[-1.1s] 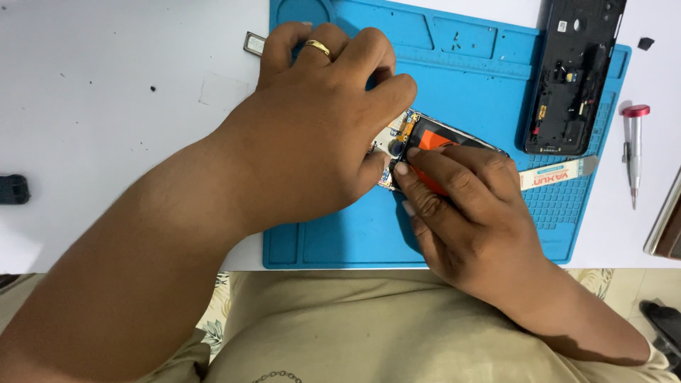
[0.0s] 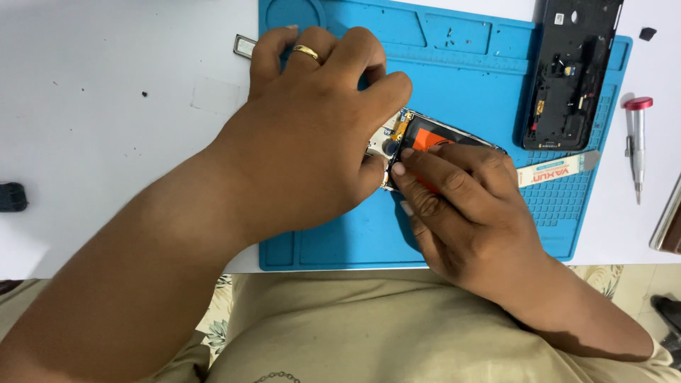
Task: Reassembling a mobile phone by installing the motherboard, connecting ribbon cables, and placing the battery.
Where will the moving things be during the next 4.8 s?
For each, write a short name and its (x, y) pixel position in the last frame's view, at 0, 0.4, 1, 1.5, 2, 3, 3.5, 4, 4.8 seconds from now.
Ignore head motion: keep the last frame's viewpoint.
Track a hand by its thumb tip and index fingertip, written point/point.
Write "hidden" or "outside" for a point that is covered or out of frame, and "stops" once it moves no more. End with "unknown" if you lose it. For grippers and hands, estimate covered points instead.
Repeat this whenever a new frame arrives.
opened phone with orange battery: (420, 150) (421, 149) (419, 150) (420, 150) (420, 149) (418, 155) (422, 169) (436, 177) (444, 175)
black plastic motherboard cover: (551, 109) (551, 109) (551, 109) (551, 109) (551, 109) (551, 109) (551, 109) (551, 109) (582, 93)
left hand: (373, 158)/(383, 115) (369, 156)/(381, 114) (372, 160)/(385, 121) (375, 159)/(384, 114) (376, 162)/(389, 111) (356, 194)/(388, 110) (358, 171)/(435, 96) (384, 143)/(443, 85) (393, 139)/(445, 78)
right hand: (412, 190)/(393, 169) (407, 188)/(391, 165) (410, 191)/(392, 167) (408, 190)/(391, 167) (408, 190)/(391, 167) (651, 122)/outside (411, 225)/(473, 141) (548, 140)/(599, 52) (552, 136)/(599, 58)

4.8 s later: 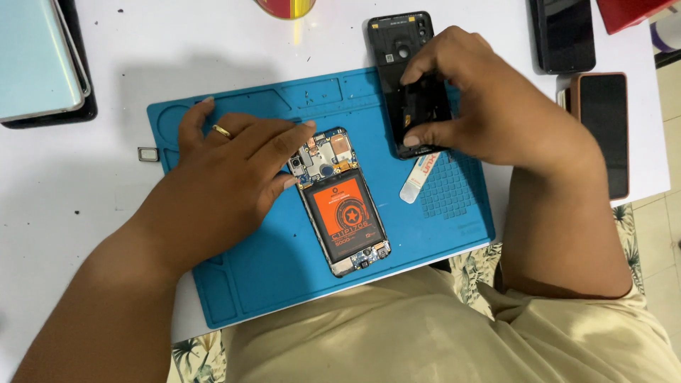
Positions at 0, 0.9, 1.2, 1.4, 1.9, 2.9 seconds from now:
black plastic motherboard cover: (421, 109) (434, 124) (451, 116) (458, 96) (298, 136) (297, 141)
left hand: (288, 186)/(307, 130) (284, 181)/(309, 128) (285, 182)/(308, 130) (289, 180)/(315, 134) (295, 146)/(291, 136) (293, 160)/(279, 138)
right hand: (410, 147)/(407, 85) (447, 139)/(424, 104) (449, 133)/(446, 113) (443, 108)/(467, 89) (445, 122)/(458, 102) (456, 130)/(460, 124)

